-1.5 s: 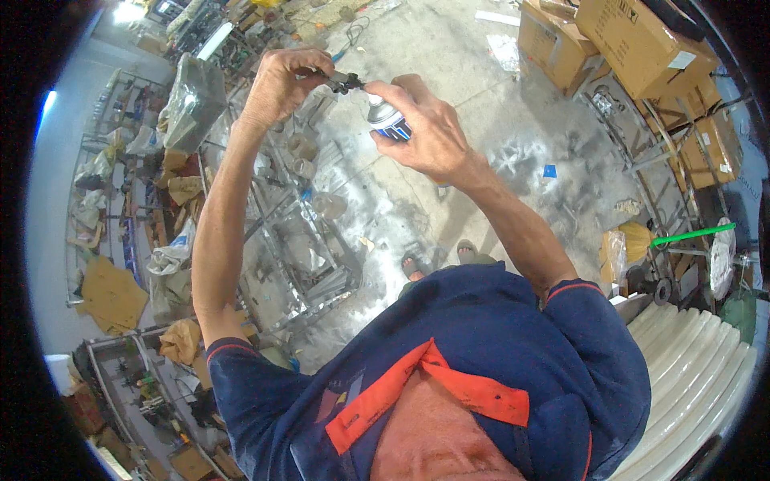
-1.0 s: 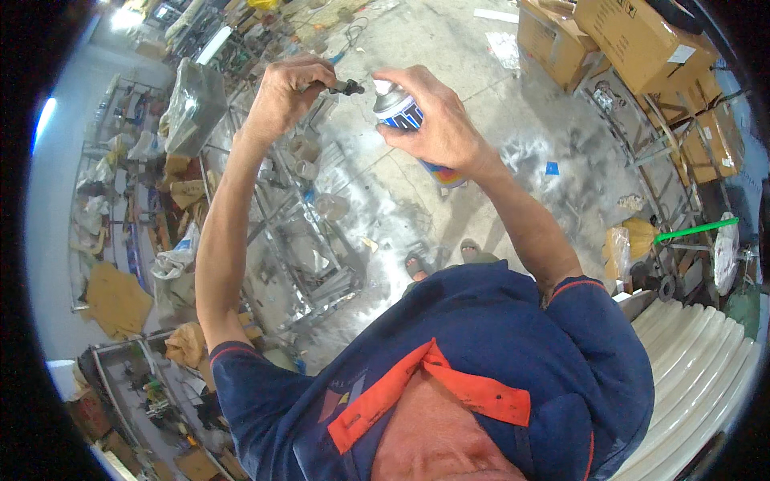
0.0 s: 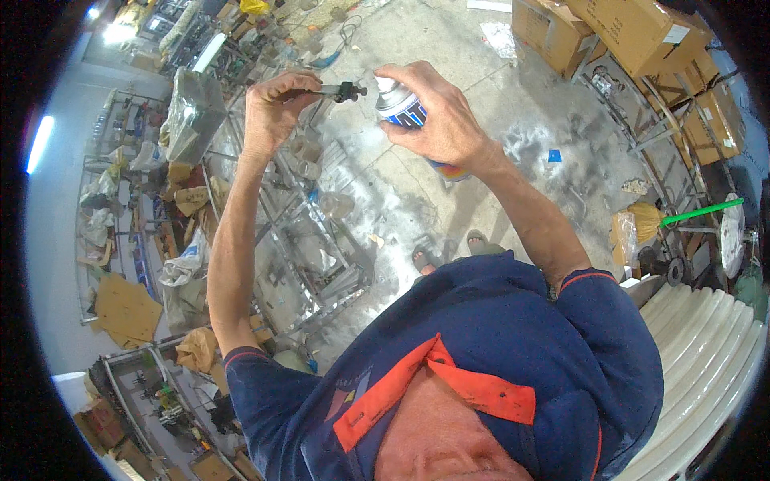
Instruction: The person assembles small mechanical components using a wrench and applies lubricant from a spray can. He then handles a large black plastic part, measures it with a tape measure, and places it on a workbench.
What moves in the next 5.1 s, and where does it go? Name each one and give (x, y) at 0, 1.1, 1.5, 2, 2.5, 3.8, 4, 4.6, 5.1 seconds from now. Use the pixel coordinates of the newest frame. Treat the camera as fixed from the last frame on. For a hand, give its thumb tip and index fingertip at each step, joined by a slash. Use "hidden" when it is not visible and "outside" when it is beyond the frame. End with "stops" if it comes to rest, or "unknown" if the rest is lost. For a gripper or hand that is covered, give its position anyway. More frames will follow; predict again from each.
aerosol spray can: (411, 121) (391, 131) (381, 128) (372, 113) (374, 117) (372, 121) (378, 124) (361, 138) (384, 169)
small metal brackets with black bolts: (343, 91) (333, 86) (329, 84) (341, 70) (345, 67) (325, 78) (323, 77) (293, 94) (279, 155)
left hand: (315, 95)/(317, 85) (319, 80)/(311, 79) (320, 68)/(304, 70) (313, 46)/(313, 47) (317, 46)/(314, 46) (313, 65)/(303, 72) (311, 65)/(302, 70) (271, 99)/(272, 101) (262, 167)/(266, 166)
right hand: (392, 124)/(381, 74) (376, 137)/(363, 92) (368, 132)/(357, 90) (357, 117)/(348, 77) (361, 122)/(351, 85) (359, 126)/(352, 85) (364, 128)/(357, 85) (349, 146)/(336, 102) (371, 173)/(357, 135)

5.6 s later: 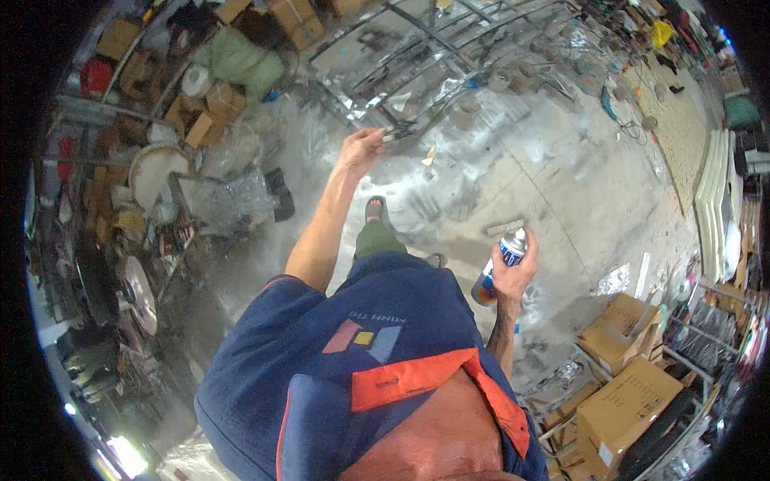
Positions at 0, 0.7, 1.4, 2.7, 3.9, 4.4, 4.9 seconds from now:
aerosol spray can: (503, 263) (427, 241) (432, 247) (424, 247) (423, 244) (420, 241) (414, 231)
small metal brackets with black bolts: (397, 130) (369, 121) (381, 113) (377, 121) (351, 106) (352, 103) hidden
left hand: (381, 131)/(384, 132) (364, 122)/(361, 121) (383, 117)/(379, 116) (379, 123)/(373, 123) (345, 108)/(345, 105) (343, 105)/(350, 98) (331, 124)/(330, 120)
right hand: (499, 247)/(527, 228) (424, 231)/(451, 212) (425, 240)/(450, 225) (420, 240)/(444, 222) (417, 237)/(442, 220) (410, 232)/(438, 218) (406, 224)/(429, 206)

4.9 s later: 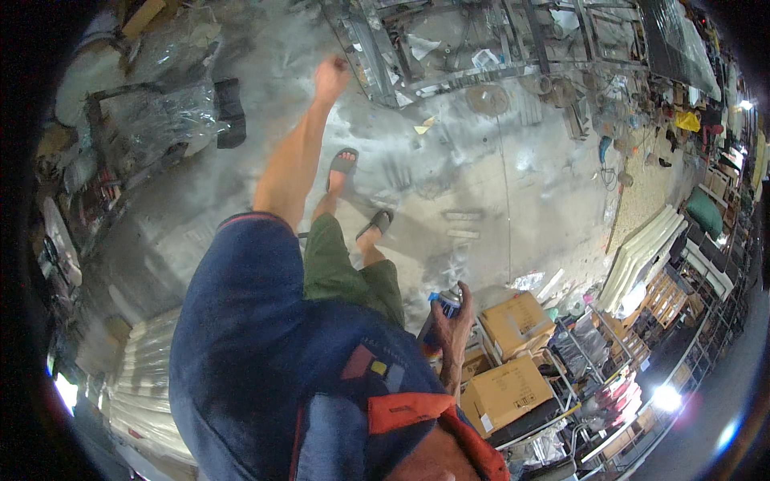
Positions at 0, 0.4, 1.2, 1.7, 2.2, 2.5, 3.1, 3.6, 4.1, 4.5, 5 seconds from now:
aerosol spray can: (442, 313) (447, 254) (416, 122) (407, 120) (391, 101) (385, 110) (384, 107) (320, 69) (93, 95) (87, 262) (87, 270)
left hand: (345, 73)/(345, 65) (281, 232)/(282, 235) (314, 369)/(311, 365) (307, 350)/(303, 347) (239, 291)/(240, 286) (200, 264)/(204, 261) (216, 273)/(220, 270) (241, 252)/(250, 250) (239, 232)/(251, 230) (129, 225)/(126, 220) (101, 242)/(105, 248)
right hand: (436, 303)/(460, 286) (435, 225)/(459, 197) (392, 95)/(411, 70) (389, 93)/(406, 67) (389, 83)/(408, 57) (387, 93)/(409, 68) (387, 91)/(410, 67) (319, 52)/(352, 15) (124, 84)/(117, 50) (106, 248)/(89, 240) (93, 186)/(84, 172)

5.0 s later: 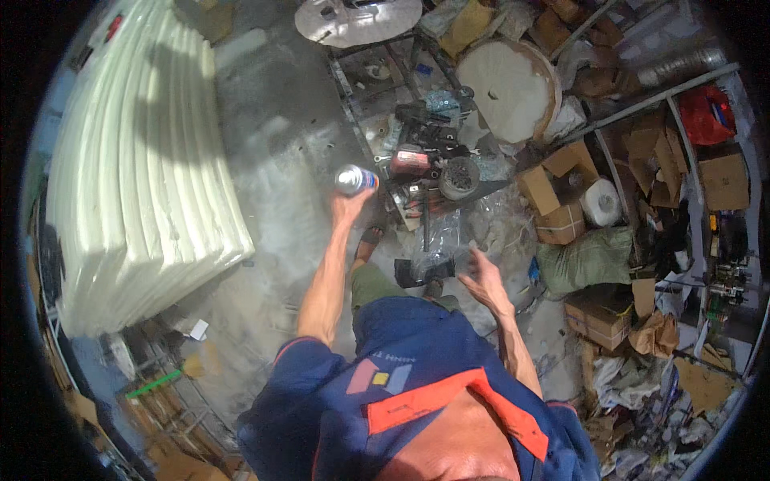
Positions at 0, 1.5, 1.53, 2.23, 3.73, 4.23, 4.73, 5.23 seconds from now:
aerosol spray can: (356, 182) (383, 114) (383, 114) (383, 114) (383, 114) (383, 114) hidden hidden
left hand: (371, 191)/(357, 181) (296, 271)/(301, 278) (291, 274)/(298, 281) (179, 47)/(179, 44) unknown
right hand: (461, 279)/(472, 251) (408, 298)/(424, 288) (409, 291)/(426, 280) (345, 124)/(356, 113) outside outside outside outside

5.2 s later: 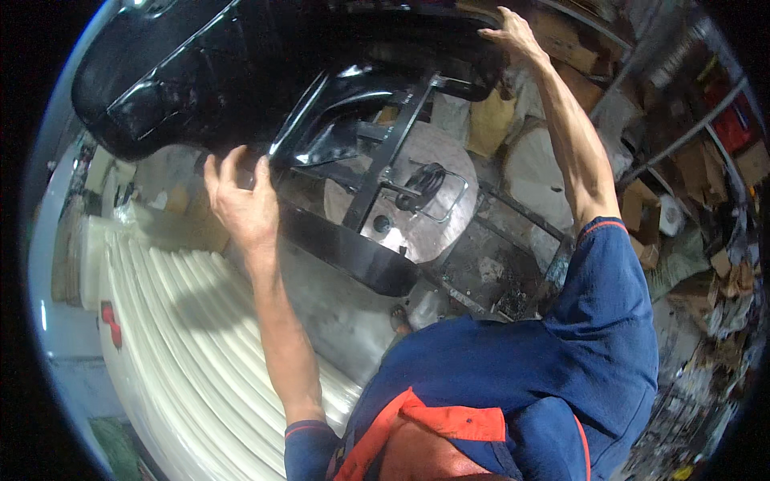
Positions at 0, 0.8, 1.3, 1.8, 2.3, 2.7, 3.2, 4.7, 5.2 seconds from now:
black padded swivel chair: (319, 102) (345, 105) (355, 95) (356, 92) (358, 99) (347, 98) (300, 102) (301, 105) (280, 142)
left hand: (262, 159)/(239, 146) (235, 158)/(224, 139) (223, 102)/(219, 83) (235, 76)/(238, 57) (237, 74)/(231, 61) (239, 133)/(230, 118) (257, 98)/(253, 88) (230, 133)/(221, 122) (237, 145)/(215, 141)
right hand: (477, 32)/(496, 7) (508, 41)/(502, 30) (514, 138)/(536, 130) (484, 185)/(519, 172) (476, 183)/(509, 182) (479, 180)/(519, 168) (487, 180)/(524, 166) (451, 195)/(492, 175) (444, 187)/(480, 167)

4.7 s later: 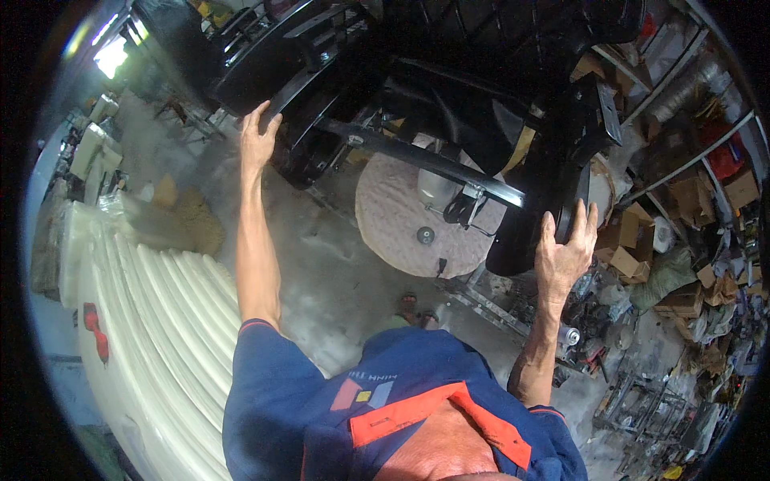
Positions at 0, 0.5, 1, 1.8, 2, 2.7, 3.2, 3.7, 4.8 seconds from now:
black padded swivel chair: (457, 102) (440, 145) (131, 281) stops
long plastic-wrapped metal plate: hidden hidden (145, 463) (145, 463) (142, 451) (134, 446) (86, 388) (268, 273) (299, 320)
left hand: (278, 116)/(267, 102) (282, 133)/(251, 125) (366, 440)/(366, 444) (117, 420)/(119, 427) (119, 438)/(121, 445) (129, 455)/(132, 456) (90, 374)/(87, 376) (271, 308)/(285, 294) (294, 326)/(305, 317)
right hand: (552, 216)/(585, 202) (549, 208)/(578, 194) (410, 339)/(400, 323) (271, 364)/(258, 354) (306, 341)/(303, 326) (298, 346)/(297, 335) (214, 358)/(201, 336) (284, 339)/(293, 309) (472, 280)/(472, 275)

